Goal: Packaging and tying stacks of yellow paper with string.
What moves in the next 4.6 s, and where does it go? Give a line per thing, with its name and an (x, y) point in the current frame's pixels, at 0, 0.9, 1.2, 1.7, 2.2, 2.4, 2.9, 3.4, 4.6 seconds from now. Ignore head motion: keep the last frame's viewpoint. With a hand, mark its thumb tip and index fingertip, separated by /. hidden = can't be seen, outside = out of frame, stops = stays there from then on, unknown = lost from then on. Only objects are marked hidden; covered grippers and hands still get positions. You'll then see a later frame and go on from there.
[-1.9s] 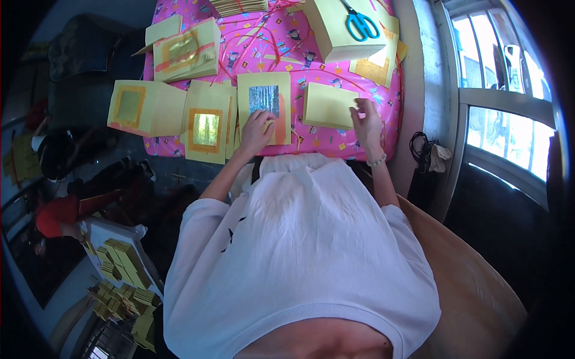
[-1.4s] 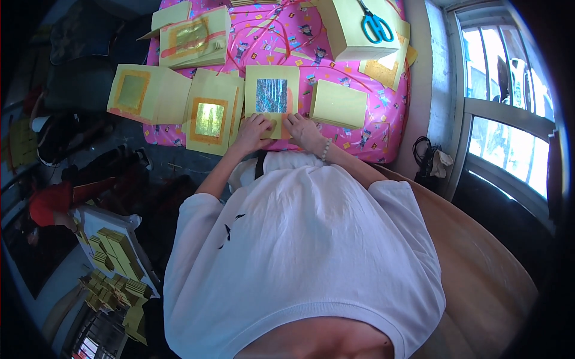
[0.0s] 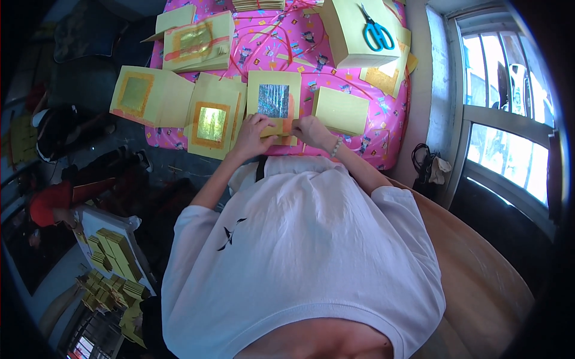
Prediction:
yellow paper with silver foil square: (274, 103) (273, 92) (273, 92) (274, 94) (273, 93) (274, 93) (282, 93) (280, 94) (274, 84)
left hand: (273, 139)/(273, 129) (281, 108)/(274, 84) (282, 108)/(274, 84) unknown
right hand: (293, 132)/(296, 130) (287, 76)/(285, 67) (283, 82)/(274, 73) (281, 80)/(271, 72) (279, 82)/(270, 76) (281, 84)/(271, 77) (294, 111)/(299, 109) (297, 111)/(300, 106) (288, 106)/(288, 99)

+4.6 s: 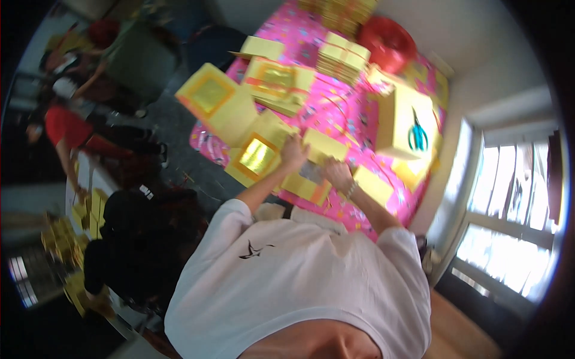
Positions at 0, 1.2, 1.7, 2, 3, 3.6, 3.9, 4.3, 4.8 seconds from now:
yellow paper with silver foil square: (323, 148) (365, 188) (365, 190) stops
yellow paper with silver foil square: hidden (314, 166) (314, 166) (314, 166) (314, 166) (315, 165) (318, 162) (322, 153) (320, 155)
left hand: (309, 145)/(299, 138) (350, 184)/(346, 175) (349, 186)/(346, 171) (337, 183)/(336, 168) (301, 195)/(300, 191) (302, 194)/(300, 190) (308, 188)/(310, 180) (324, 169)/(327, 147) (325, 168)/(324, 144)
right hand: (326, 171)/(329, 165) (375, 201)/(382, 197) (371, 202)/(382, 198) (380, 204)/(390, 202) (317, 202)/(321, 200) (317, 198)/(322, 197) (323, 187)/(329, 187) (341, 148)/(347, 149) (331, 148)/(332, 140)

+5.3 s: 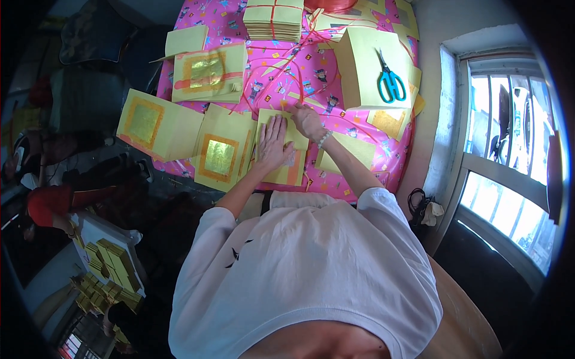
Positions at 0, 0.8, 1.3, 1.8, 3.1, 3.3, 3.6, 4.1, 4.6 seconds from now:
yellow paper with silver foil square: (284, 129) (284, 129) (283, 130) (283, 131) (282, 128) (284, 126) (277, 122) (347, 148) (341, 150)
right hand: (294, 119)/(287, 109) (290, 116)/(284, 110) (292, 119)/(289, 109) (297, 147)/(298, 143) (292, 143)/(293, 136) (294, 143)/(294, 139) (294, 142)/(300, 131) (359, 164)/(372, 157) (352, 164)/(364, 158)

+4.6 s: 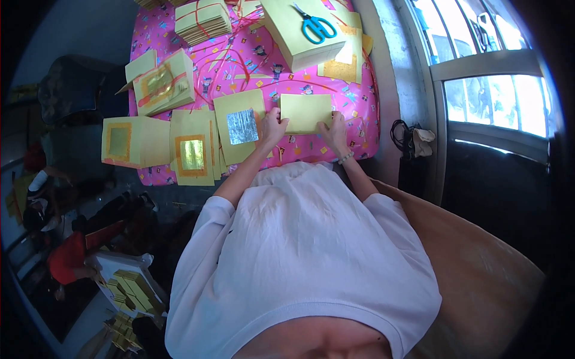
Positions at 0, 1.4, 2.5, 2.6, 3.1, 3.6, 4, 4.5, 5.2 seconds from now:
yellow paper with silver foil square: (242, 127) (240, 127) (234, 107) (234, 107) (236, 108) (237, 108) (239, 109) stops
left hand: (288, 120)/(283, 115) (252, 159)/(247, 156) (255, 127)/(242, 105) (254, 122)/(240, 101) (257, 122)/(242, 102) (258, 121)/(242, 101) (257, 122)/(243, 102) (257, 123)/(243, 103) (249, 125)/(238, 104)
right hand: (322, 123)/(332, 114) (270, 156)/(271, 150) (258, 97)/(263, 90) (258, 94)/(262, 88) (248, 99)/(242, 90) (249, 99)/(240, 94) (248, 101)/(241, 96) (254, 112)/(254, 104) (263, 123)/(263, 120)

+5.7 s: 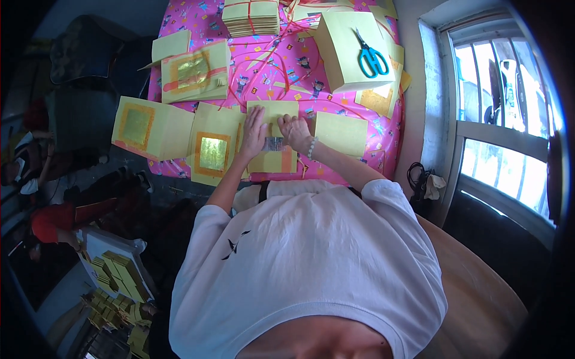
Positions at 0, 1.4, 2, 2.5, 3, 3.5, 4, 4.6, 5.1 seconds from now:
yellow paper with silver foil square: (273, 118) (337, 131) (338, 135) (338, 135) (342, 134) stops
yellow paper with silver foil square: (273, 150) (273, 150) (273, 150) (273, 150) (273, 150) (272, 137) (271, 139) (272, 139) (269, 133)
left hand: (266, 125)/(262, 107) (318, 133)/(312, 122) (317, 135)/(310, 124) (317, 135)/(314, 126) (278, 150)/(276, 143) (273, 172)/(271, 159) (274, 166)/(271, 162) (274, 164)/(271, 161) (274, 165)/(274, 151)
right hand: (285, 140)/(286, 126) (356, 141)/(362, 131) (354, 147)/(360, 137) (351, 146)/(357, 137) (357, 138)/(361, 131) (288, 172)/(285, 156) (289, 166)/(292, 164) (289, 163)/(292, 162) (288, 136)/(294, 134)

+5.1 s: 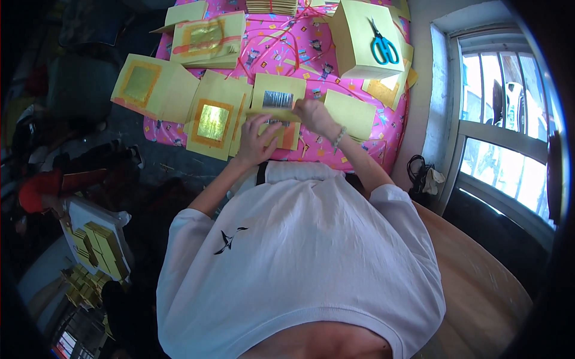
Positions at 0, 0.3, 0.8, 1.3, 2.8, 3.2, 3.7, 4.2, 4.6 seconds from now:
yellow paper with silver foil square: (278, 99) (282, 93) (281, 96) (281, 98) (278, 99) (279, 95) (281, 78) (346, 105) (342, 112)
left hand: (276, 138)/(279, 122) (286, 115)/(284, 92) (288, 113)/(282, 88) unknown
right hand: (293, 112)/(299, 111) (298, 80)/(305, 79) (290, 84)/(286, 77) (287, 85)/(280, 76) (296, 113)/(294, 108) (295, 110)/(293, 102) (305, 97)/(308, 87) (364, 124)/(371, 115) (360, 130)/(366, 121)

